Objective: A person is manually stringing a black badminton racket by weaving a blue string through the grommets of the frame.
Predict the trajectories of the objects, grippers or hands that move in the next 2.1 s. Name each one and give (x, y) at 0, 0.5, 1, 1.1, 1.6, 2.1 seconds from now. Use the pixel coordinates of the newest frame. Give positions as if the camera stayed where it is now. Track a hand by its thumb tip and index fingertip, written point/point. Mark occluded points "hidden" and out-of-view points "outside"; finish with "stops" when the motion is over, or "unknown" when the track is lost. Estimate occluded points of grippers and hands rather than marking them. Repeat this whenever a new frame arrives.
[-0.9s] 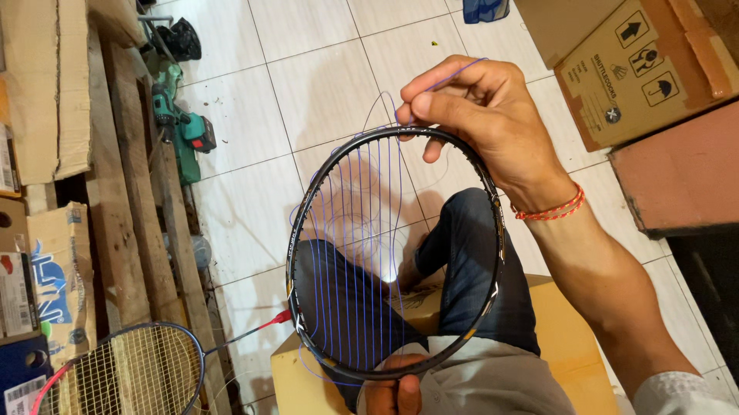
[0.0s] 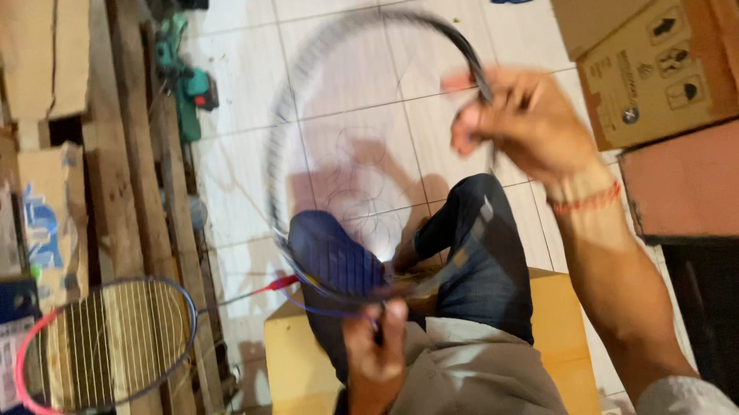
black badminton racket: (382, 164) (413, 125) (418, 137) (395, 140) (378, 137) (386, 119)
blue racket string: (352, 184) (369, 149) (373, 166) (353, 169) (350, 160) (333, 145)
left hand: (395, 316)/(385, 317) (422, 290)/(432, 258) (425, 310)/(425, 337) (425, 292)/(425, 307) (421, 321)/(424, 319) (354, 263)/(397, 255)
right hand: (463, 123)/(443, 87) (431, 246)/(423, 239) (429, 275)/(420, 274) (422, 289)/(410, 285) (411, 294)/(407, 292) (416, 284)/(409, 300)

